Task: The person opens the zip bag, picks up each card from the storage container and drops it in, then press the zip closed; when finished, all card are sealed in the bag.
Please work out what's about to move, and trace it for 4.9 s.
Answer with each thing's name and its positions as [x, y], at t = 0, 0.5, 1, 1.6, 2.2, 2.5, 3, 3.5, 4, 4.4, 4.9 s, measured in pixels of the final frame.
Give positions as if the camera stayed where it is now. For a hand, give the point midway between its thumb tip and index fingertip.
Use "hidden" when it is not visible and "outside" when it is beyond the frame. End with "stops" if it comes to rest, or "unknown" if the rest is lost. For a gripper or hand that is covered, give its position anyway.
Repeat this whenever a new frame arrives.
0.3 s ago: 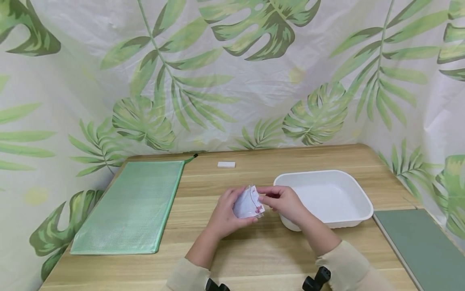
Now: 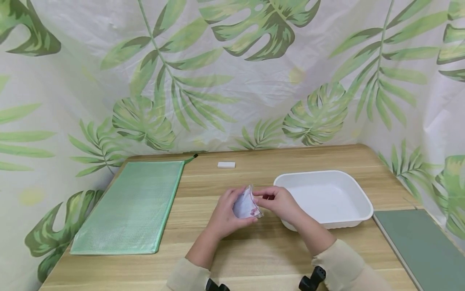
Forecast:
white floral card: [246, 205] [245, 207] [241, 206] [239, 218] [248, 219] [249, 218] [251, 216] [251, 216] stops
left hand: [243, 202] [243, 202] [239, 197] [234, 192] [226, 189] [226, 190] [231, 191] [232, 191] [226, 191] [227, 191] [236, 188]
right hand: [245, 197] [244, 199] [247, 201] [251, 196] [252, 184] [246, 190] [245, 191] [246, 190] [252, 189] [250, 189] [241, 190]

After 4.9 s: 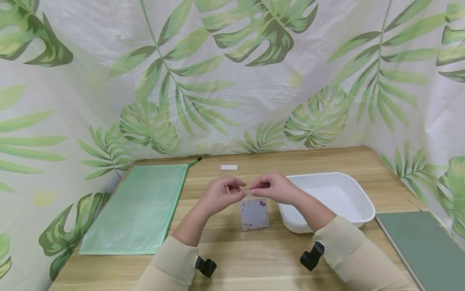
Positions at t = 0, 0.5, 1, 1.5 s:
small clear zip bag: [254, 210] [253, 211] [245, 215] [236, 222]
white floral card: [255, 215] [255, 215] [246, 221] [239, 227]
left hand: [237, 190] [238, 192] [223, 192] [216, 195]
right hand: [243, 191] [242, 192] [235, 191] [231, 192]

